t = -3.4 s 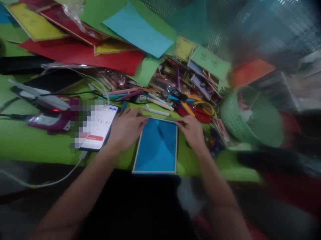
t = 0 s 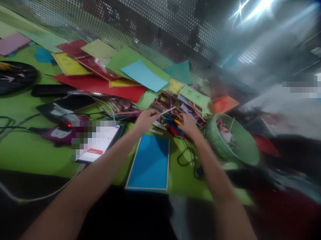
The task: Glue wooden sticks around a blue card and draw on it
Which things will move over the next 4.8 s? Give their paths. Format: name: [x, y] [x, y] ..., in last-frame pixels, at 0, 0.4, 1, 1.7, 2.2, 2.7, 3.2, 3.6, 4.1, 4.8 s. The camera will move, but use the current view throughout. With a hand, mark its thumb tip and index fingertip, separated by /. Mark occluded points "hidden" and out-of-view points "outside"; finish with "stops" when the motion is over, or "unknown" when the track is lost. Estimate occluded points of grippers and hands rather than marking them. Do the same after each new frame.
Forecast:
thin wooden stick: [167, 111] [168, 108] [170, 115] [169, 117] [162, 114] [164, 128] [163, 132] [157, 132] [161, 133] [157, 132]
orange-handled cutters: [178, 121] [181, 126] [172, 125] [175, 124] [182, 117] [177, 126] stops
dark blue hot glue gun: [199, 171] [199, 171] [199, 171] [199, 171] [199, 171] [199, 171] [199, 171] [199, 171] [199, 171] [204, 161]
left hand: [161, 115]/[161, 119] [161, 114]/[162, 116] [164, 118]/[162, 119] [164, 119]/[159, 122] [160, 115]/[159, 119] [159, 132]/[161, 134] [156, 135]/[158, 137] [148, 127]/[151, 128] [148, 133]/[150, 133] [150, 134]/[150, 135]
right hand: [178, 125]/[178, 115] [179, 134]/[175, 119] [168, 132]/[165, 123] [172, 130]/[170, 125] [178, 122]/[181, 112] [177, 123]/[173, 121] [168, 138]/[165, 139] [166, 139]/[164, 141] [171, 137]/[168, 137] [202, 157]/[203, 153]

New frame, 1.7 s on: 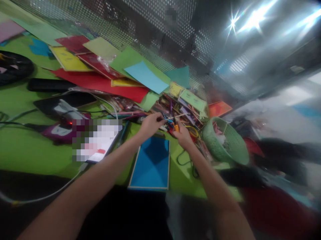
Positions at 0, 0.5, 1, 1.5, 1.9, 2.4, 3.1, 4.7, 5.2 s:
thin wooden stick: [172, 118] [164, 115] [165, 129] [164, 133] [158, 133] [161, 133] [158, 133] [162, 118] [151, 127]
orange-handled cutters: [176, 125] [182, 119] [177, 127] stops
dark blue hot glue gun: [195, 171] [195, 171] [195, 171] [195, 171] [195, 171] [195, 171] [202, 160] [205, 161] [206, 164]
left hand: [166, 120]/[161, 123] [162, 116]/[161, 120] [160, 133]/[162, 135] [157, 136]/[159, 138] [150, 128]/[152, 128] [150, 134]/[151, 134] [151, 134]/[151, 135] [158, 124]/[155, 125] [150, 135]/[150, 137]
right hand: [173, 131]/[171, 126] [178, 124]/[181, 115] [178, 125]/[174, 123] [168, 139]/[165, 139] [167, 140]/[165, 141] [171, 138]/[168, 138] [201, 157]/[201, 154] [200, 171]/[202, 168] [203, 173]/[202, 169]

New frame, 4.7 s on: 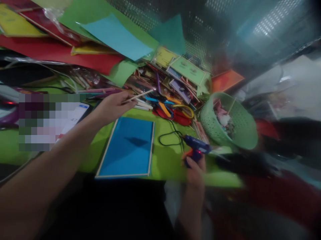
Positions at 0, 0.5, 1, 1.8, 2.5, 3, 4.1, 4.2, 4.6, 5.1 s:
thin wooden stick: [140, 95] [118, 105] [118, 143] [117, 146] stops
dark blue hot glue gun: [196, 147] [195, 151] [150, 128] [133, 120] [135, 121] [135, 121] [139, 121] stops
left hand: [135, 103]/[134, 105] [115, 116]/[123, 120] [104, 146]/[117, 143] [102, 145]/[115, 142] [102, 145]/[113, 143] stops
right hand: [187, 158]/[192, 154] [190, 160]/[190, 155] [150, 137]/[150, 136] [131, 128]/[136, 131] [134, 128]/[138, 134] [134, 128]/[136, 131] [137, 129]/[139, 131] stops

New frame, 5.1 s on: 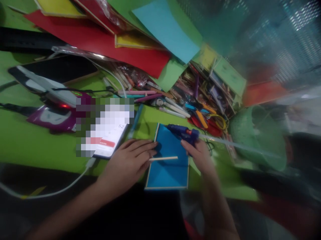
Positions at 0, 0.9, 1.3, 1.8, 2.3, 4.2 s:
dark blue hot glue gun: [186, 135] [193, 137] [190, 137] [190, 137] [193, 137] [195, 139]
right hand: [181, 141]/[179, 141] [187, 143]/[185, 145] [185, 143]/[184, 147] [185, 143]/[183, 145] [188, 144]/[187, 149] [190, 144]/[188, 146]

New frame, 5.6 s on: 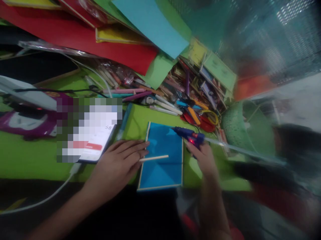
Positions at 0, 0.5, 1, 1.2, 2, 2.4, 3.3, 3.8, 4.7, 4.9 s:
dark blue hot glue gun: [192, 137] [192, 137] [195, 137] [196, 138] [196, 138] [198, 139] [198, 139] [200, 140] stops
right hand: [186, 142]/[186, 145] [186, 142]/[188, 149] [188, 143]/[191, 151] [189, 143]/[192, 151] [189, 144]/[192, 151] [191, 144]/[192, 148] [192, 144]/[192, 149] [194, 145]/[197, 153] stops

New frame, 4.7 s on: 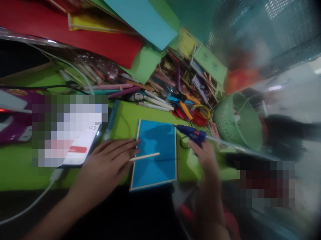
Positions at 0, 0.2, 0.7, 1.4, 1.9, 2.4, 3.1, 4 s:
dark blue hot glue gun: [194, 135] [194, 135] [193, 135] [190, 135] [188, 134] [190, 135] [193, 136] [192, 136]

